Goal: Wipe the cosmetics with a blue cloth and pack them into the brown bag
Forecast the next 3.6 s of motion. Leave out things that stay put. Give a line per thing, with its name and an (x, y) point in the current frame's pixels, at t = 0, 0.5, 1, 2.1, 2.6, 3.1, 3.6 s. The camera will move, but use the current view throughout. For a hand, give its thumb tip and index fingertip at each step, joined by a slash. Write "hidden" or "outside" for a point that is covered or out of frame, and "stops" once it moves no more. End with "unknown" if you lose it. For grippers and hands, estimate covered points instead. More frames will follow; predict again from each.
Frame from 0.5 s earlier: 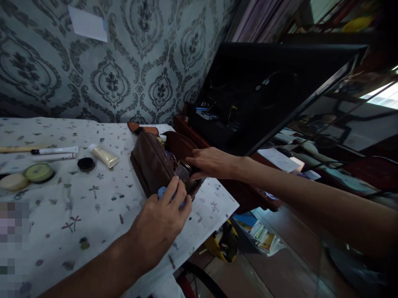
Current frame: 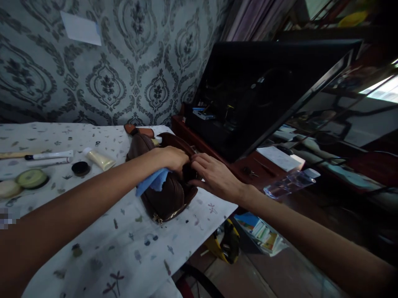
left hand: (181, 178)/(182, 167) (188, 181)/(185, 169) (189, 183)/(193, 168) (193, 181)/(193, 170) (180, 174)/(185, 168) (175, 173)/(183, 170) (176, 169)/(185, 170)
right hand: (188, 182)/(191, 174) (193, 182)/(198, 173) (192, 182)/(194, 169) (193, 175)/(196, 174) (195, 175)/(189, 170) stops

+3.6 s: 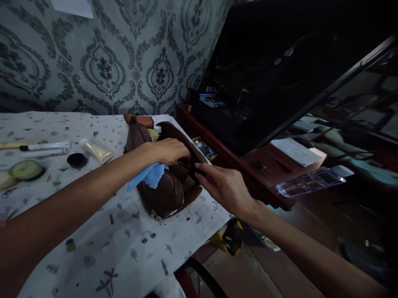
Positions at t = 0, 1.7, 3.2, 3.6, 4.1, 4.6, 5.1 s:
blue cloth: (150, 175) (132, 215) stops
brown leather bag: (165, 175) (168, 169) (169, 161) (168, 162) (169, 169) stops
left hand: (176, 163)/(187, 163) (130, 191)/(128, 200) (181, 186)/(191, 175) (174, 186)/(176, 186) (171, 197)/(178, 183) (172, 203)/(181, 183) (165, 204)/(176, 184)
right hand: (198, 174)/(193, 169) (183, 229)/(173, 228) (208, 157)/(215, 169) (202, 163)/(201, 152) (199, 179)/(199, 152) (193, 179)/(201, 152) (202, 184)/(198, 160)

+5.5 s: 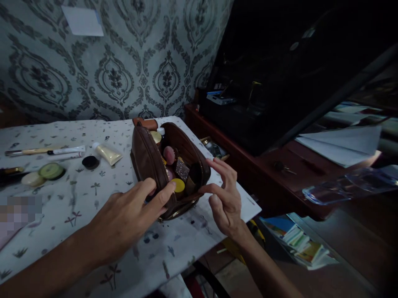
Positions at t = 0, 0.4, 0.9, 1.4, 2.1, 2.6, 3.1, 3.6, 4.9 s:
left hand: (159, 203)/(172, 183) (157, 204)/(172, 182) (134, 184)/(167, 168) (132, 186)/(155, 171) (134, 185)/(160, 170) (130, 186)/(160, 171) (129, 186)/(160, 170) (133, 185)/(161, 170) (133, 188)/(158, 170)
right hand: (211, 193)/(198, 194) (197, 197)/(187, 194) (174, 219)/(166, 218) (166, 179)/(158, 184) (169, 177)/(169, 180) (155, 157)/(147, 149) (148, 150)/(145, 150) (164, 158)/(155, 143) (176, 144)/(166, 137)

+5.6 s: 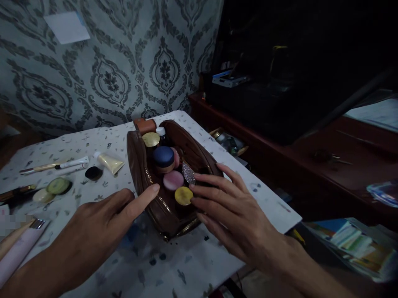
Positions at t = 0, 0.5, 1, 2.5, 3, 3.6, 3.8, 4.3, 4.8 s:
blue cloth: (131, 233) (127, 249) (89, 268) (71, 211) (35, 208) outside outside (61, 196) (54, 185)
black cosmetic tube: (21, 199) (21, 199) (21, 199) (21, 199) (11, 197) outside outside (46, 202) (26, 211)
right hand: (199, 210)/(187, 207) (194, 230)/(182, 225) outside (91, 192)/(90, 189) (90, 192)/(90, 190) (82, 194)/(84, 191) (75, 198)/(78, 189) (86, 197)/(81, 186) (88, 196)/(81, 194)

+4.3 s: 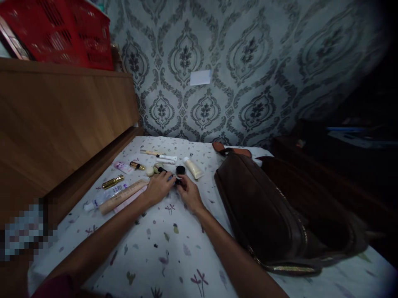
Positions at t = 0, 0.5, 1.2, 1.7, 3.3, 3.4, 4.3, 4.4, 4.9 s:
blue cloth: (169, 176) (166, 167) hidden hidden hidden hidden hidden (170, 187) (193, 198)
black cosmetic tube: (170, 176) (165, 176) (165, 176) (165, 176) (172, 178) (173, 178) (190, 183) (194, 186) (184, 186)
left hand: (172, 183)/(174, 181) (168, 166)/(166, 166) (165, 159)/(166, 156) unknown
right hand: (179, 186)/(176, 176) (181, 185)/(176, 181) (180, 186)/(175, 185) (179, 186)/(176, 184) (181, 185)/(175, 184) (181, 186)/(175, 184) (181, 197)/(181, 190) (187, 199)/(185, 194) (190, 202)/(189, 191)

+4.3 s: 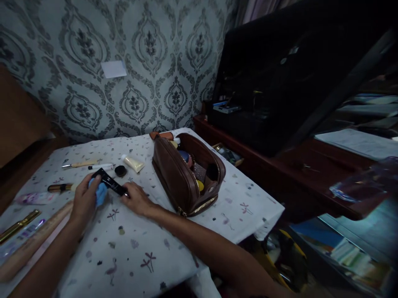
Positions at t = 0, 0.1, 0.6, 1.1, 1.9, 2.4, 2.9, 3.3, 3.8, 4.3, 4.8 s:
blue cloth: hidden (104, 194) (130, 192) (120, 188) (115, 195) (111, 200) (113, 198) (124, 194) (112, 195) (97, 189) (108, 197)
black cosmetic tube: (111, 182) (115, 184) (103, 187) (107, 196) (101, 189) (109, 188) (106, 192) (106, 192) (107, 192) (96, 193) (99, 194)
right hand: (121, 198)/(119, 191) (128, 196)/(125, 193) (132, 197)/(129, 188) (126, 193)/(127, 184) (128, 179)/(133, 176) (120, 188)/(126, 183) (128, 177)/(132, 179) (119, 187)/(124, 187) (130, 177)/(135, 182) (128, 183)/(131, 183) (127, 181)/(129, 180)

